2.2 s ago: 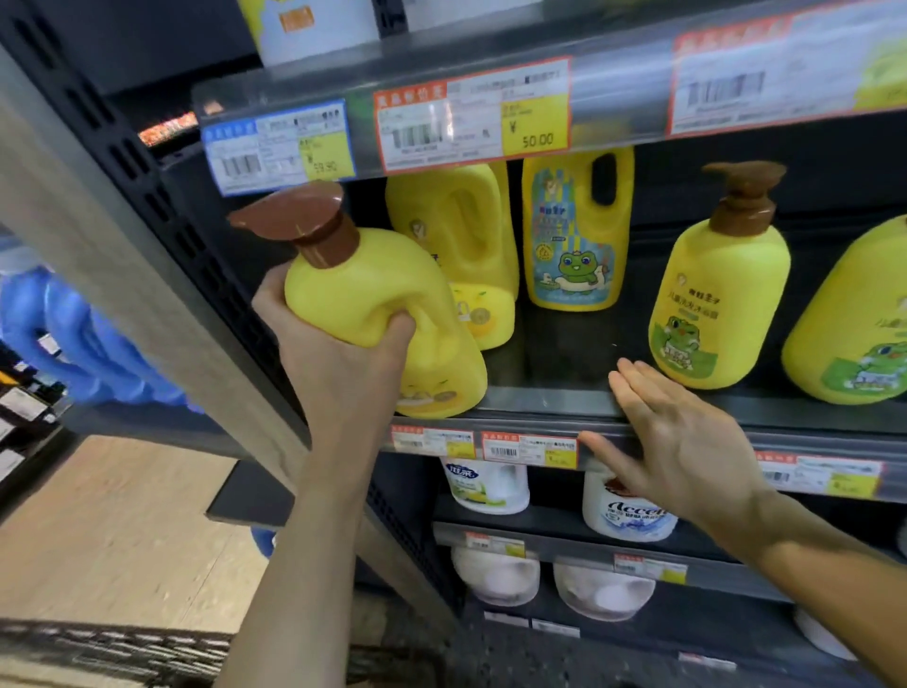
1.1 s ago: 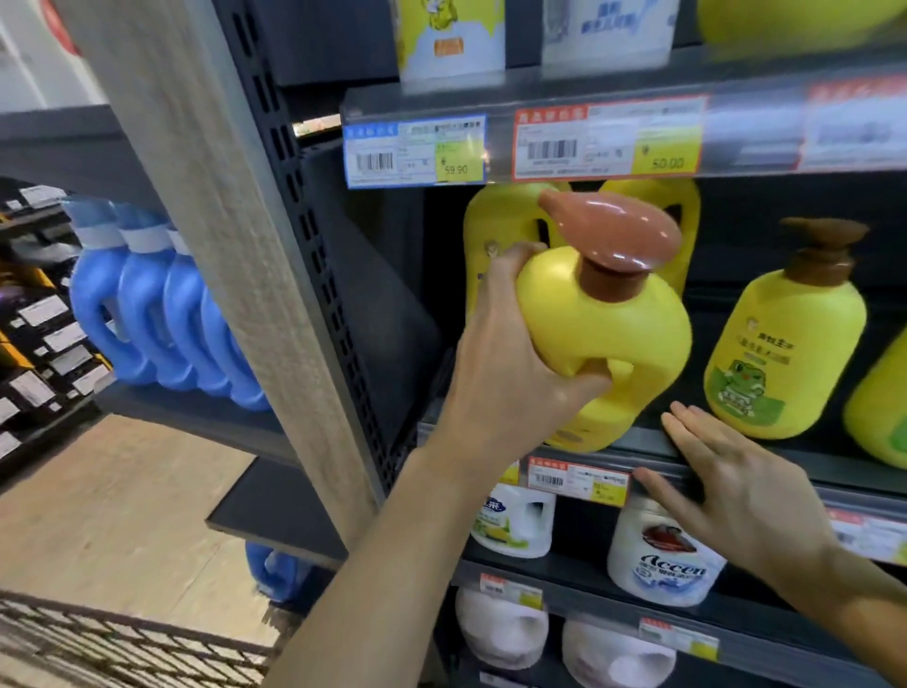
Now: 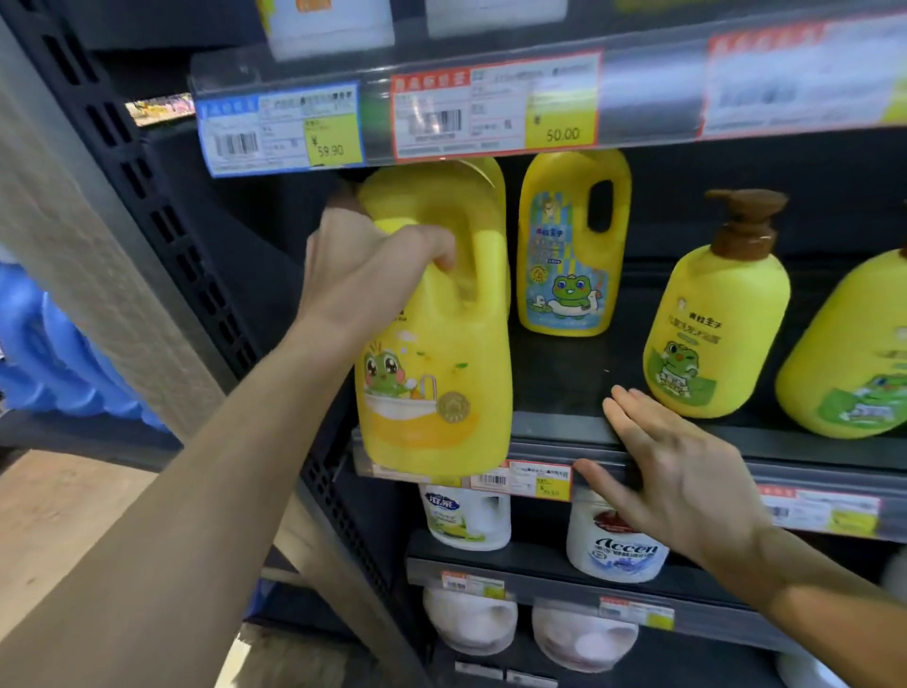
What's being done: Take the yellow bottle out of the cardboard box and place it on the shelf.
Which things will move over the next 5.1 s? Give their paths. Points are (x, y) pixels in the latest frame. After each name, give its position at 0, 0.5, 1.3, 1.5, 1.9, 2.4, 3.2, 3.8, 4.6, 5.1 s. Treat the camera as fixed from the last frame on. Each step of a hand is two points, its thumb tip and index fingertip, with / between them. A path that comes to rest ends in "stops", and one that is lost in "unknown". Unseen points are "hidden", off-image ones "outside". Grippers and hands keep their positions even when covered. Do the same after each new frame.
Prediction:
large yellow bottle with brown pump: (432, 326) (439, 292) (434, 291) (433, 301) stops
left hand: (455, 246)/(406, 251) (457, 254)/(386, 206) (456, 282)/(362, 239) (460, 292)/(344, 245) outside/(206, 610) outside outside outside outside unknown
right hand: (585, 461)/(614, 405) (585, 462)/(614, 405) (584, 464)/(611, 406) (582, 463)/(612, 408) (519, 490)/(570, 433) outside outside outside outside unknown

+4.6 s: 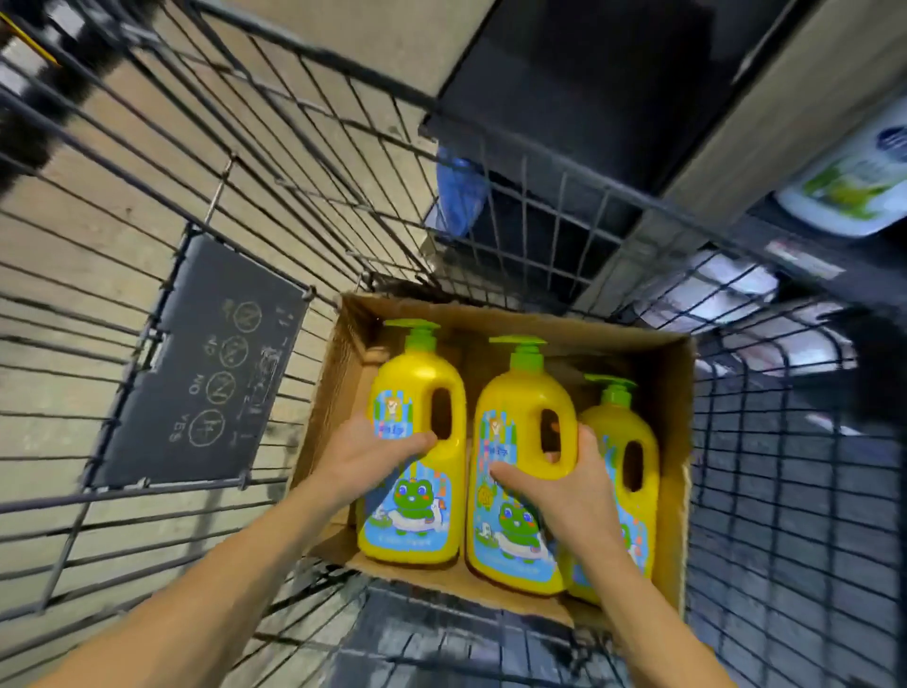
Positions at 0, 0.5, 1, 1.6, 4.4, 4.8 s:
yellow bottle with green pump and blue label: (520, 475) hidden hidden hidden outside outside

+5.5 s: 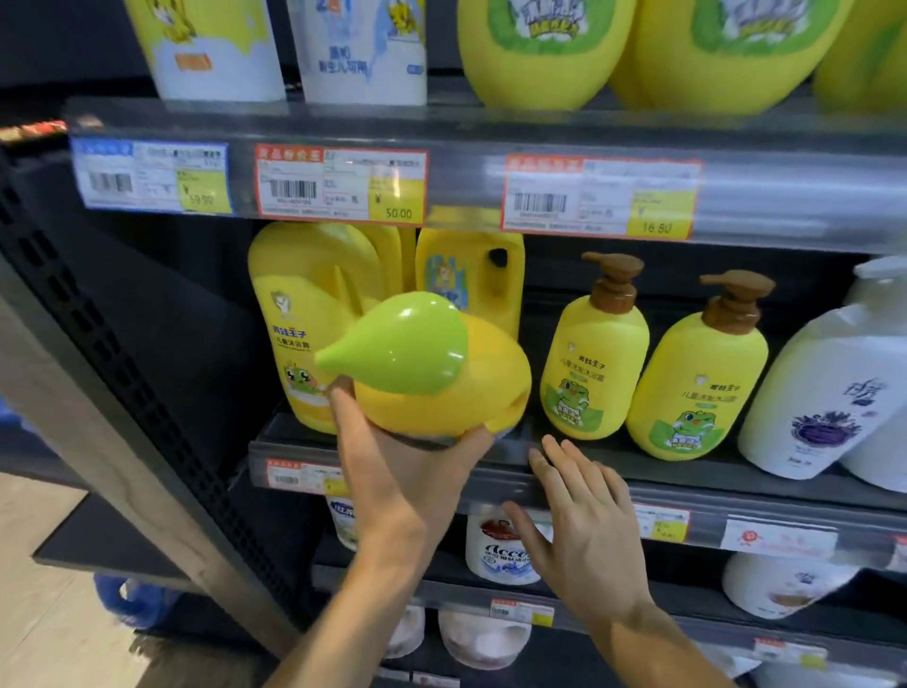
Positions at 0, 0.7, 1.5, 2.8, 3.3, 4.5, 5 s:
yellow bottle with green pump and blue label: (437, 376) (478, 390) (448, 365) (482, 325) stops
left hand: (497, 417)/(389, 347) (500, 457)/(453, 327) (489, 320)/(428, 321) (459, 398)/(381, 332) outside outside outside
right hand: (513, 503)/(539, 460) (517, 499)/(538, 465) (513, 501)/(539, 459) (515, 502)/(542, 459) outside outside outside

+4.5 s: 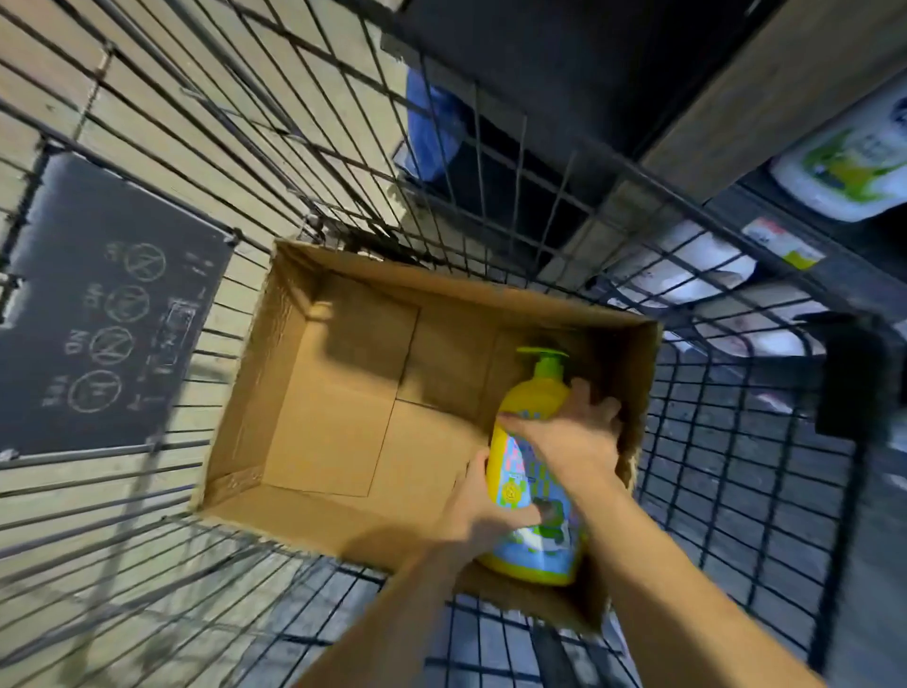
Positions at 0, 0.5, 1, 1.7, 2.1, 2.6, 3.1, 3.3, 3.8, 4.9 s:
yellow bottle with green pump and blue label: (536, 479) (566, 465) hidden hidden hidden hidden hidden hidden hidden hidden
left hand: (551, 530)/(507, 472) (567, 520)/(531, 426) unknown
right hand: (498, 417)/(572, 392) (538, 393)/(629, 336) unknown

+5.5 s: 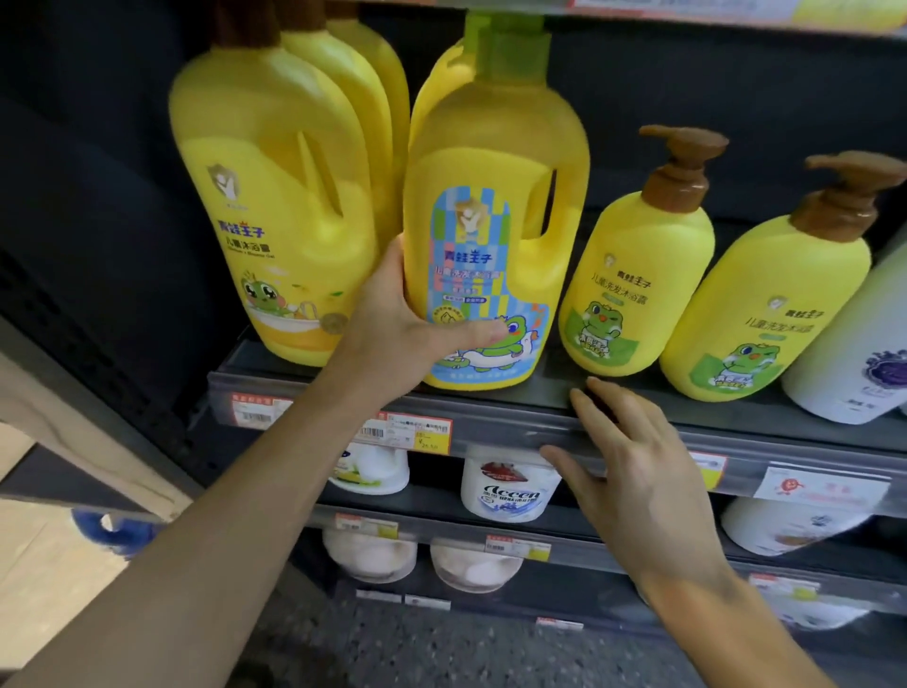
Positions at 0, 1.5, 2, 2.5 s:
left hand: (504, 338)/(458, 255) (547, 316)/(380, 211) (546, 321)/(406, 210) (541, 339)/(417, 213)
right hand: (553, 451)/(582, 402) (550, 452)/(585, 402) (535, 454)/(588, 402) (534, 454)/(583, 407)

